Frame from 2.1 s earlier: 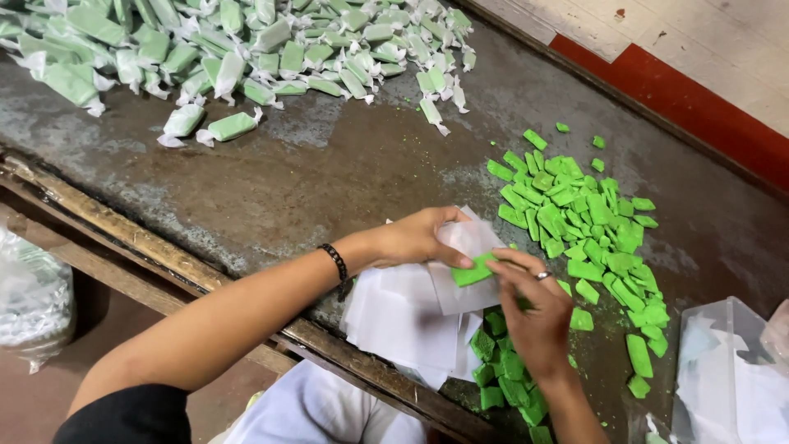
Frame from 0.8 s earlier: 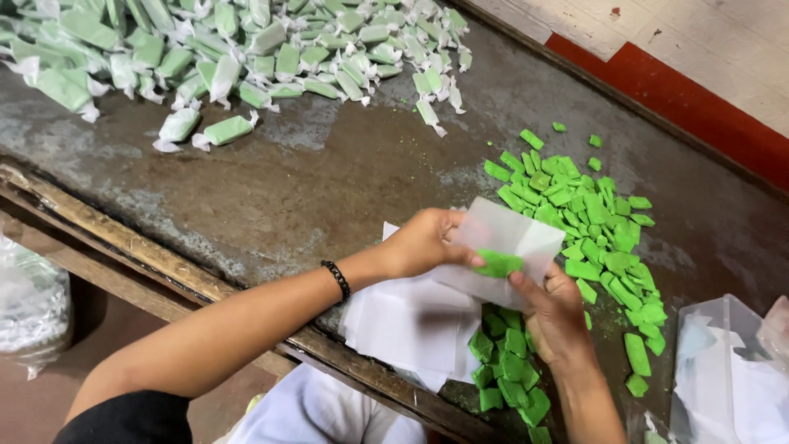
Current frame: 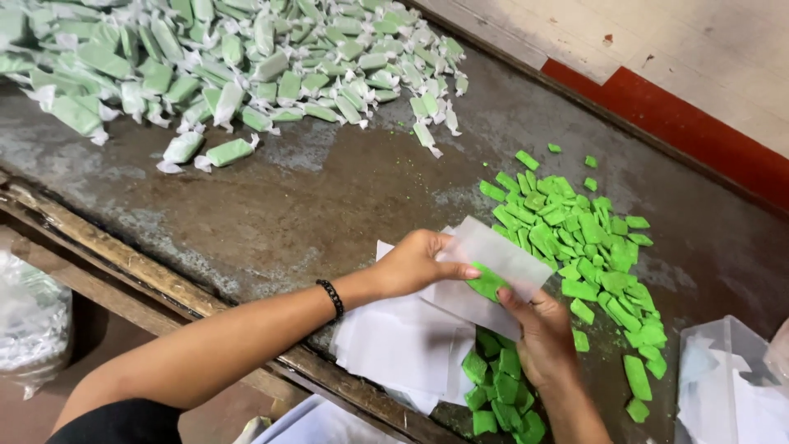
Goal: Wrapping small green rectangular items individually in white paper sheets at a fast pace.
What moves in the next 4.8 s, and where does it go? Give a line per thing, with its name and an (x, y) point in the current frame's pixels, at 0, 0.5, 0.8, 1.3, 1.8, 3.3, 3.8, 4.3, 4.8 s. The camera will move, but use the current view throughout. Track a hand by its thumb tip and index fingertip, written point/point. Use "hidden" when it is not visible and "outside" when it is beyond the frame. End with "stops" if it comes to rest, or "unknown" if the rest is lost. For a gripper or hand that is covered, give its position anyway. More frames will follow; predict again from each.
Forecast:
white wrapping paper sheet: (489, 274) (501, 276) (508, 272) (489, 259) (490, 287) hidden hidden hidden hidden
green rectangular candy: hidden (561, 309) (561, 309) (561, 309) (561, 309) (552, 308) (529, 275) (494, 289) (487, 282)
white wrapping paper sheet: hidden hidden hidden hidden hidden (429, 278) (434, 255) (456, 275) (476, 286)
left hand: (476, 275)/(479, 269) (469, 253)/(477, 267) (489, 307)/(502, 232) (475, 260)/(454, 260) (493, 281)/(496, 280) (410, 268)/(406, 241) (422, 231)/(419, 232) (446, 245)/(444, 247) (474, 275)/(481, 242)
right hand: (502, 293)/(501, 277) (510, 293)/(507, 285) (515, 292)/(507, 282) (513, 301)/(530, 249) (502, 293)/(502, 291) (540, 327)/(553, 293) (541, 293)/(544, 284) (511, 296)/(509, 295) (500, 295)/(505, 290)

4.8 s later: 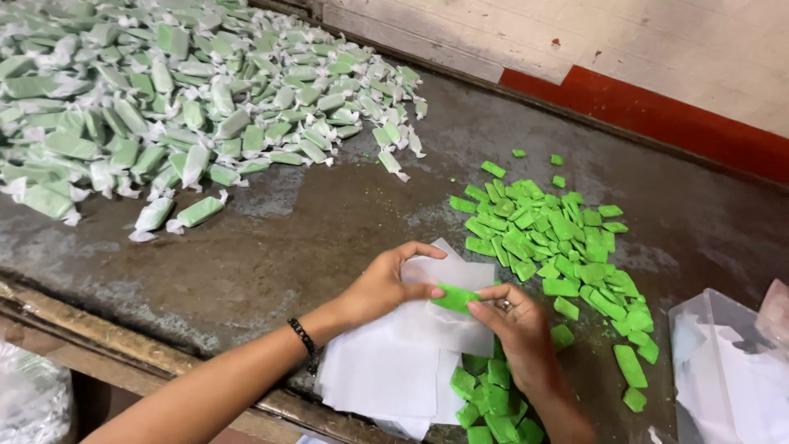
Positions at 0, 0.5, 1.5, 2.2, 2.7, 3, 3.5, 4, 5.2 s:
green rectangular candy: (455, 297) (453, 299) (457, 300) (463, 302) (464, 317) (454, 315) (467, 302) (472, 326) hidden
white wrapping paper sheet: (446, 302) (451, 302) (459, 294) (464, 294) (457, 316) (458, 315) (467, 303) (471, 328) hidden
green rectangular candy: (562, 335) (562, 335) (562, 335) (562, 335) (562, 335) (562, 335) (562, 335) (562, 335) (506, 293)
left hand: (441, 293)/(443, 259) (441, 297)/(450, 263) (454, 296)/(437, 292) (456, 305)/(458, 298) (463, 339)/(464, 315) (445, 303)/(439, 307) (446, 314)/(458, 285) (464, 355)/(457, 355) (396, 256)/(389, 249)
right hand: (471, 308)/(477, 301) (467, 314)/(472, 301) (488, 300)/(470, 278) (476, 314)/(495, 260) (475, 314)/(471, 314) (457, 318)/(469, 320) (493, 302)/(486, 300) (474, 319)/(492, 318) (513, 311)/(512, 294)

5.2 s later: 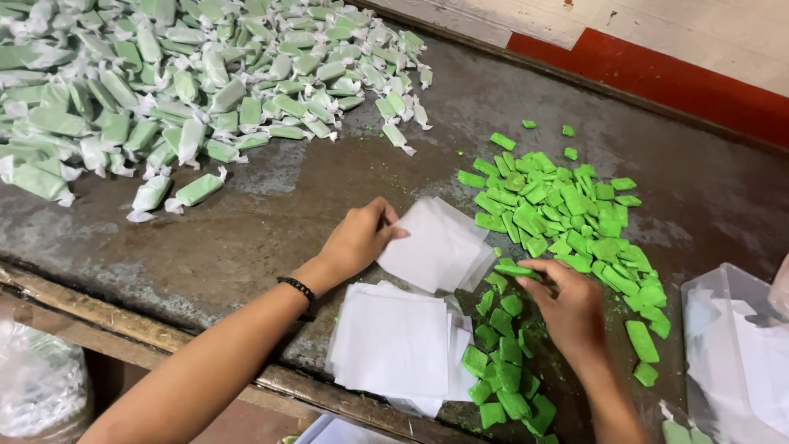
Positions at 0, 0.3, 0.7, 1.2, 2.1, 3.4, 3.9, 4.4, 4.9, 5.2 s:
green rectangular candy: (515, 270) (514, 269) (460, 295) (463, 275) (469, 274) (479, 282) (481, 282) hidden hidden hidden
white wrapping paper sheet: (429, 245) (415, 260) (452, 287) (462, 272) (474, 276) (481, 284) (478, 283) hidden hidden hidden
green rectangular candy: (578, 282) (578, 282) (578, 282) (578, 282) (578, 282) (578, 282) (578, 282) (573, 278) (599, 301) (532, 271)
white wrapping paper sheet: hidden hidden hidden hidden hidden hidden hidden (404, 267) (409, 236) (428, 232)
left hand: (401, 233)/(394, 226) (401, 222)/(394, 227) (457, 283)/(455, 264) (451, 271)/(453, 217) (460, 275)/(467, 243) (462, 283)/(465, 280) (458, 281)/(450, 292) (391, 194)/(364, 159) (380, 236)/(371, 223) (382, 220)/(388, 214)
right hand: (522, 288)/(522, 271) (523, 287)/(519, 271) (469, 299)/(474, 291) (477, 288)/(501, 247) (482, 289)/(474, 284) (479, 297)/(485, 289) (505, 286)/(515, 285) (582, 276)/(572, 264) (594, 310)/(602, 295) (527, 285)/(530, 259)

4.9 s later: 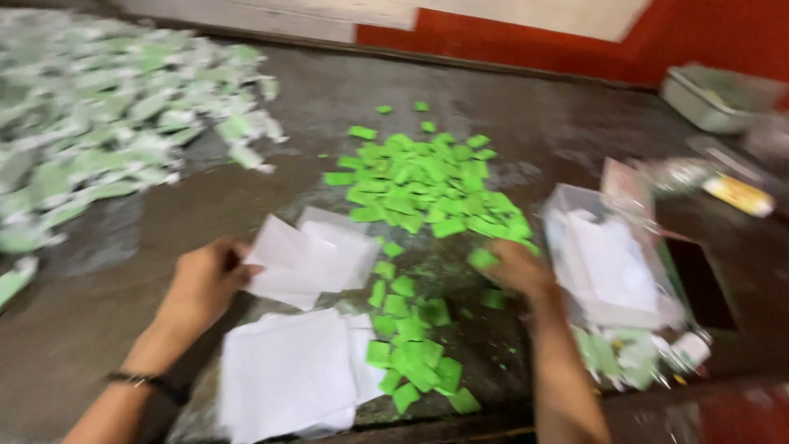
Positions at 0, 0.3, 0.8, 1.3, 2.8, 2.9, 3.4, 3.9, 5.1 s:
green rectangular candy: (482, 259) (409, 255) (365, 256) (342, 234) (348, 254) (347, 256) (356, 247) (347, 259) (341, 283)
white wrapping paper sheet: (287, 260) (300, 251) (294, 251) (277, 267) (339, 247) (338, 251) (355, 249) (348, 260) (342, 275)
left hand: (259, 270)/(247, 259) (251, 254)/(259, 245) (275, 213)/(267, 225) (290, 226)/(258, 258) (323, 247)/(317, 237) (333, 258)/(324, 236) (315, 247)/(304, 265) (337, 260)/(336, 247) (349, 276)/(346, 264)
right hand: (481, 268)/(485, 251) (411, 269)/(406, 244) (374, 268)/(373, 248) (352, 246)/(351, 230) (362, 260)/(364, 247) (358, 261)/(365, 238) (365, 248)/(371, 251) (359, 260)/(366, 261) (360, 278)/(354, 270)

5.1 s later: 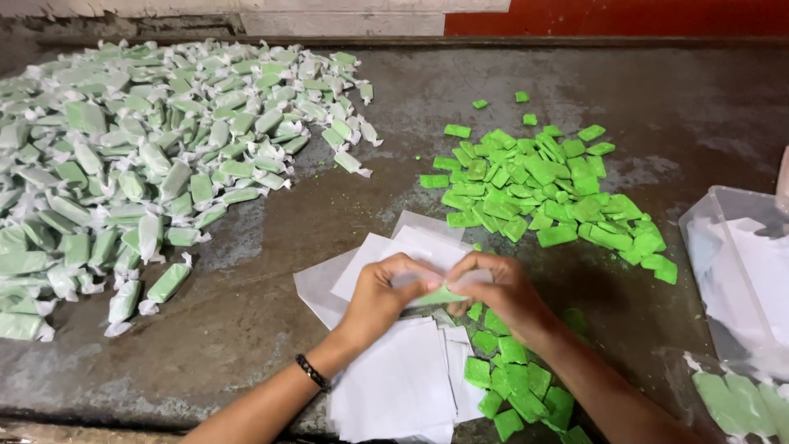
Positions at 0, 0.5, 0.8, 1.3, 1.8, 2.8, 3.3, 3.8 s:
green rectangular candy: (436, 295) (448, 266) (449, 264) hidden hidden hidden hidden hidden
white wrapping paper sheet: (438, 286) (448, 266) (449, 264) hidden hidden hidden hidden hidden
green rectangular candy: hidden hidden hidden hidden (507, 233) (441, 262) (432, 272) (432, 265)
white wrapping paper sheet: (366, 259) (366, 259) (366, 259) (366, 259) (375, 247) (435, 270) stops
left hand: (444, 287)/(441, 274) (431, 283)/(433, 256) (431, 273)/(432, 276) (333, 194)/(308, 149) (358, 247)/(344, 227) (419, 278)/(416, 274) (413, 264)/(406, 226) (419, 262)/(416, 241)
right hand: (455, 288)/(448, 278) (473, 260)/(475, 261) (480, 255)/(487, 255) (497, 239)/(493, 230) (511, 247)/(518, 223) (458, 273)/(456, 265) (455, 274)/(462, 263) (457, 275)/(463, 269)

